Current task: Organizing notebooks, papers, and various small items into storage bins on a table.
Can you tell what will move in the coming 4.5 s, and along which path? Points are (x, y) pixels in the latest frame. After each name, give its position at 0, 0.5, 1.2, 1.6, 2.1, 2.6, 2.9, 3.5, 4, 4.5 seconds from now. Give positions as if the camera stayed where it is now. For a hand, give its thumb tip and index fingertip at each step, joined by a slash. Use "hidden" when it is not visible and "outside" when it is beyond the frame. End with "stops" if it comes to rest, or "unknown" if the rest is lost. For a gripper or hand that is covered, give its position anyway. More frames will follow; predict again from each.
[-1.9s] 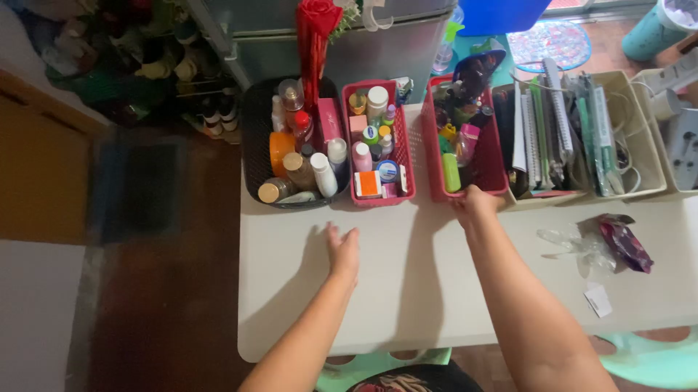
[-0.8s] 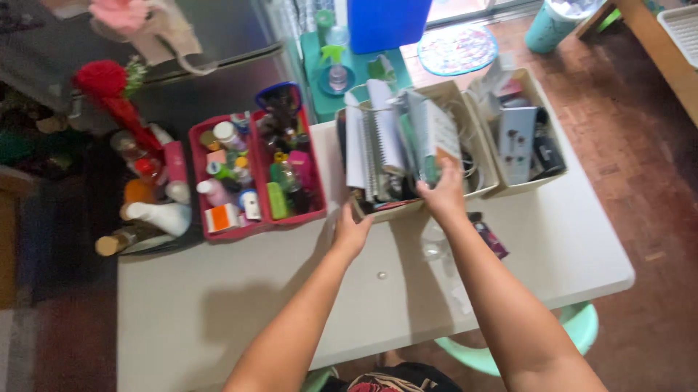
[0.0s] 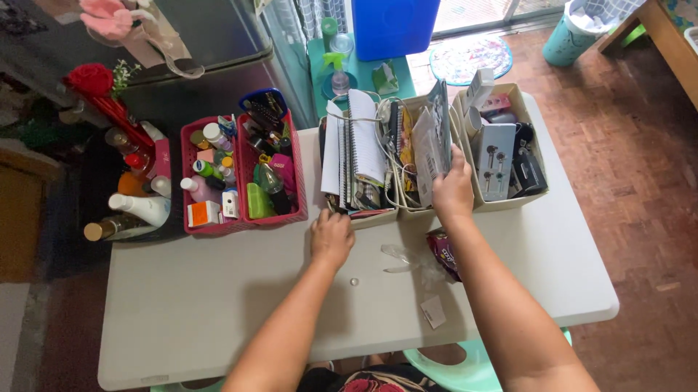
beige bin of notebooks: (360, 166) (347, 186) (338, 196) (328, 218) (326, 224) (332, 226) (336, 226) (331, 259) (321, 271) (312, 276)
bundle of book and plastic packets: (434, 139) (447, 153) stops
white extension cord: (390, 142) (386, 156) (378, 179) (378, 179) (364, 194) (398, 193) (380, 199) (422, 158) (409, 160) (409, 160)
crumpled clear plastic wrapper: (414, 264) (414, 264) (432, 268) (465, 257) (463, 261) stops
purple foil packet: (443, 254) (448, 252) (455, 250) (473, 237) stops
green sunflower spiral notebook: (368, 138) (368, 138) (368, 138) (368, 138) (368, 138) (368, 138) (368, 138) (368, 138) (348, 233) (344, 229)
left hand: (349, 232)/(346, 225) (329, 252)/(335, 246) (330, 264)/(323, 257) (314, 289)/(308, 283) (297, 268)/(282, 244) (305, 275)/(299, 259) (313, 276)/(303, 258) (303, 311)/(293, 291) (286, 293)/(285, 264) (241, 297)/(248, 279)
right hand: (440, 174)/(455, 146) (404, 195)/(404, 189) (409, 268)/(399, 250) (425, 263)/(419, 247) (350, 164)/(340, 151) (413, 144)/(408, 127) (387, 235)/(373, 227) (444, 155)/(455, 136) (338, 239)/(354, 201) (366, 246)/(368, 206)

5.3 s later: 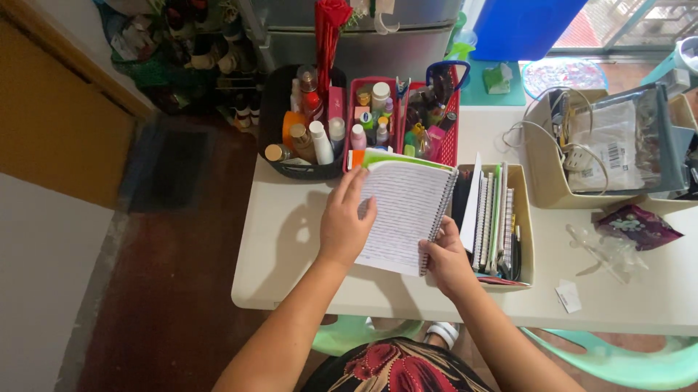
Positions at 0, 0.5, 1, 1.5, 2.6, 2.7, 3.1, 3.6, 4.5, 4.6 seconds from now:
green sunflower spiral notebook: (401, 215) (395, 221) (357, 239) (346, 242) stops
folded white paper sheets: (471, 205) (471, 205) (471, 205) (471, 205) (469, 198) (471, 194) (478, 162) (393, 181) (370, 229) (372, 236)
left hand: (373, 199)/(363, 170) (374, 234)/(375, 200) (350, 236)/(358, 241) (333, 262)/(332, 254) (463, 234)/(454, 216) (471, 231)/(462, 221) (452, 191)/(450, 178) (384, 207)/(389, 201) (372, 263)/(374, 249) (374, 276)/(378, 258)
right hand: (421, 242)/(428, 218) (426, 248)/(430, 224) (394, 248)/(389, 221) (395, 248)/(402, 235) (492, 223)/(488, 207) (497, 223)/(495, 205) (500, 196)/(494, 195) (410, 231)/(399, 213) (391, 244)/(385, 228) (396, 250)/(393, 236)

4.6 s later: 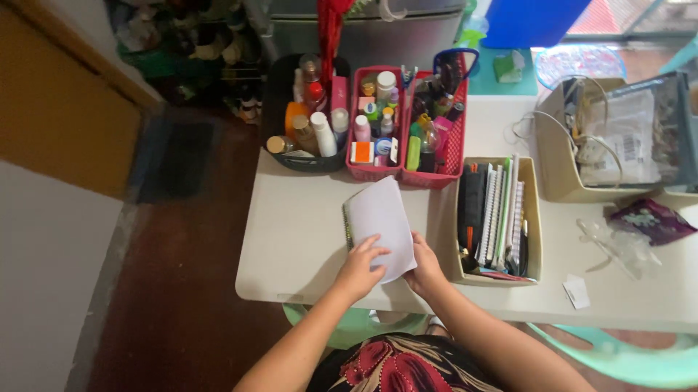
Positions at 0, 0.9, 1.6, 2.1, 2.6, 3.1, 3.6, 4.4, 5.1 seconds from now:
folded white paper sheets: (381, 229) (359, 233) (367, 233) (367, 233) (367, 233) (367, 233) (364, 228) (377, 230) (402, 225)
green clipboard with paper: (506, 210) (506, 210) (506, 210) (522, 191) (481, 193) (391, 216) (299, 250) (292, 238) (294, 239)
brown kraft spiral notebook: (517, 220) (517, 220) (531, 195) (512, 218) (512, 218) (512, 218) (512, 218) (512, 218) (520, 204)
left hand: (384, 270)/(387, 251) (372, 240)/(356, 212) (509, 239)/(501, 219) (510, 225)/(505, 214) (438, 196)/(431, 188) (367, 231)/(355, 215) (265, 250)/(267, 248) (295, 246)/(286, 230) (385, 235)/(375, 214)
right hand: (406, 243)/(402, 229) (498, 210)/(507, 199) (513, 213)/(527, 201) (515, 211)/(525, 202) (526, 180)/(521, 178) (417, 208)/(428, 187) (379, 270)/(361, 254) (402, 258)/(386, 237) (506, 218)/(518, 202)

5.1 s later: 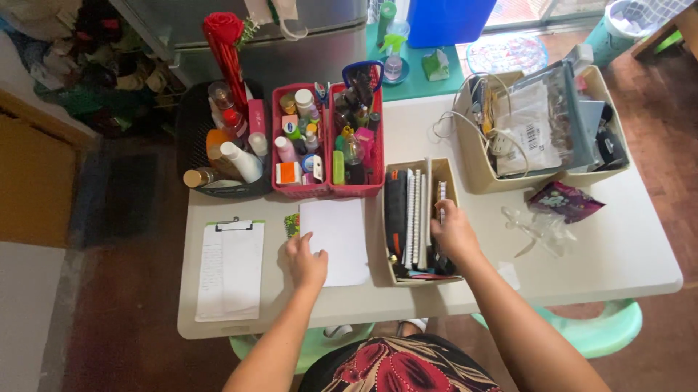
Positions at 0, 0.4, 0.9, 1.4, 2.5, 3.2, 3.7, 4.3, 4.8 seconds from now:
folded white paper sheets: (334, 242) (332, 242) (332, 242) (332, 242) (332, 242) (320, 242) (316, 235) (319, 251) (318, 248)
brown kraft spiral notebook: (442, 207) (463, 176) (413, 194) (373, 234) (323, 258) (285, 242) (285, 251) stops
left hand: (323, 252)/(310, 234) (376, 211)/(370, 195) (420, 224)/(403, 190) (327, 225)/(334, 203) (307, 264)/(295, 248) (263, 253)/(271, 253) (269, 252)/(268, 250) (304, 269)/(283, 255) (358, 234)/(354, 217)
right hand: (432, 221)/(442, 204) (483, 172)/(498, 150) (423, 183)/(395, 184) (375, 217)/(351, 217) (333, 251)/(336, 246) (347, 257)/(359, 253) (365, 240)/(368, 227) (417, 217)/(431, 212) (437, 214)/(459, 197)

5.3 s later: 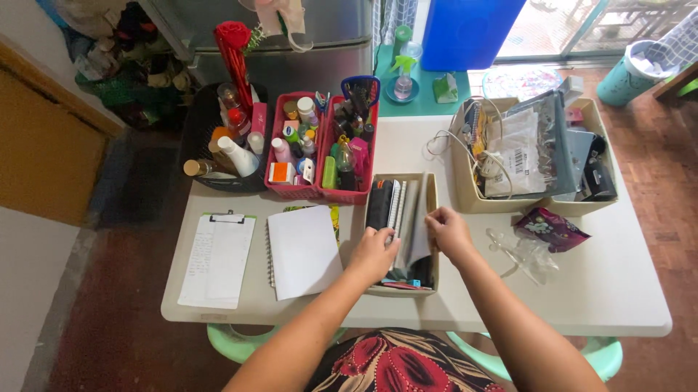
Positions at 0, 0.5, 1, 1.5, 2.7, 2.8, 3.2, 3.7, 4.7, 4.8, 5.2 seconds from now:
folded white paper sheets: (305, 252) (305, 252) (301, 251) (308, 254) (228, 252) (227, 255) (219, 257) (223, 254) stops
yellow floral spiral notebook: hidden (416, 206) (428, 215) (314, 254) (317, 250) (313, 252) (309, 245) (311, 237) (311, 237) (311, 237) (318, 243)
small white booklet with colorful logo: hidden hidden hidden hidden hidden hidden hidden (410, 227) (350, 226) (348, 238) (358, 233)
left hand: (398, 243)/(392, 233) (376, 257)/(375, 244) (321, 263)/(297, 241) (295, 267)/(285, 259) (204, 263)/(199, 249) (204, 265)/(197, 249) (217, 257)/(202, 232) (344, 254)/(349, 236) (346, 230)/(341, 216) (346, 245)/(345, 230) (339, 255)/(311, 230)
right hand: (426, 219)/(429, 222) (401, 224)/(418, 210) (427, 222)/(441, 217) (335, 240)/(328, 235) (339, 247)/(339, 232) (317, 263)/(319, 240) (301, 271)/(295, 241) (414, 231)/(443, 213) (396, 214)/(392, 205) (362, 236)/(362, 217) (360, 239)/(366, 209)

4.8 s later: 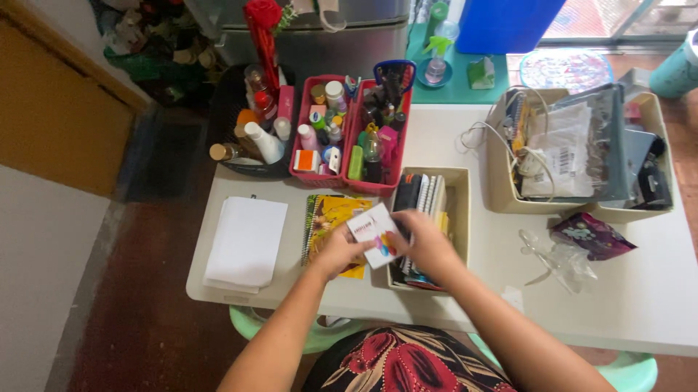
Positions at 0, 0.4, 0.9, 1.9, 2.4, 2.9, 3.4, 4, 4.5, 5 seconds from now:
small white booklet with colorful logo: (375, 235) (385, 230) (389, 230) (360, 213) hidden hidden hidden hidden hidden hidden
black snap wallet: hidden (442, 256) (442, 256) (442, 256) (436, 260) (448, 244) (369, 207) (306, 216) (277, 219) (298, 219)
left hand: (373, 242)/(372, 226) (363, 251)/(335, 223) (359, 255)/(335, 220) (334, 246)/(327, 214) (382, 247)/(387, 226) (394, 221)/(394, 207) (359, 205)/(376, 200) (302, 211)/(311, 202) (302, 230)/(254, 204) (278, 241)/(286, 203)
right hand: (392, 236)/(394, 218) (388, 238)/(396, 208) (382, 242)/(386, 223) (356, 241)/(356, 233) (429, 250)/(447, 228) (448, 222)/(452, 205) (367, 215)/(383, 168) (335, 215)/(326, 196) (296, 224)/(289, 197) (319, 214)/(323, 188)

